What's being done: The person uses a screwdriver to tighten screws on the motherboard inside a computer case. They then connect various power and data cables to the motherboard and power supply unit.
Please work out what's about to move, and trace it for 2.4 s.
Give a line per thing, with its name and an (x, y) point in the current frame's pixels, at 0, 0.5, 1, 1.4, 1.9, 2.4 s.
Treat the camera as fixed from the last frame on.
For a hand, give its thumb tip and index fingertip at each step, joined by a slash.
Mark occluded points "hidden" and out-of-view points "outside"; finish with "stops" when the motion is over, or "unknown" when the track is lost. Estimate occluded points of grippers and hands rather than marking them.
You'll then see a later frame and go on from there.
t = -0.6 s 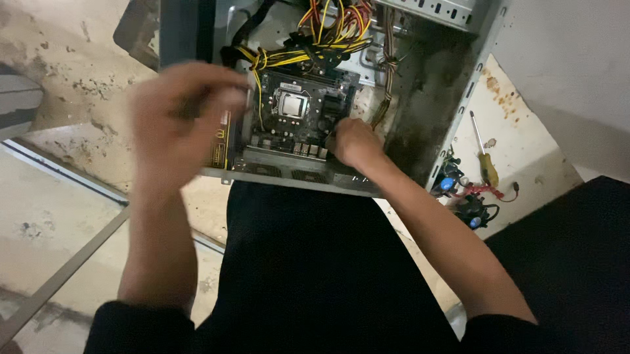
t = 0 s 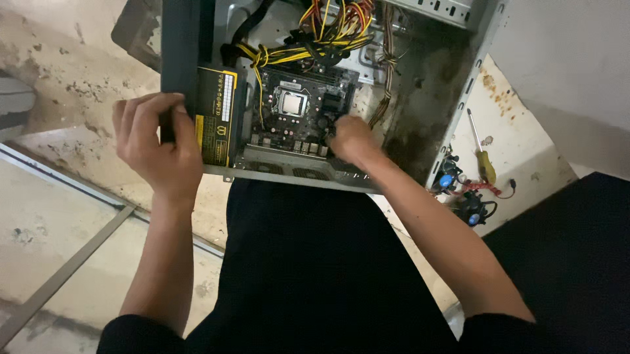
left hand: (173, 104)/(180, 100) (178, 104)/(189, 100) (181, 102)/(191, 102) (179, 100)/(190, 96) (182, 102)/(198, 99) (179, 99)/(197, 96)

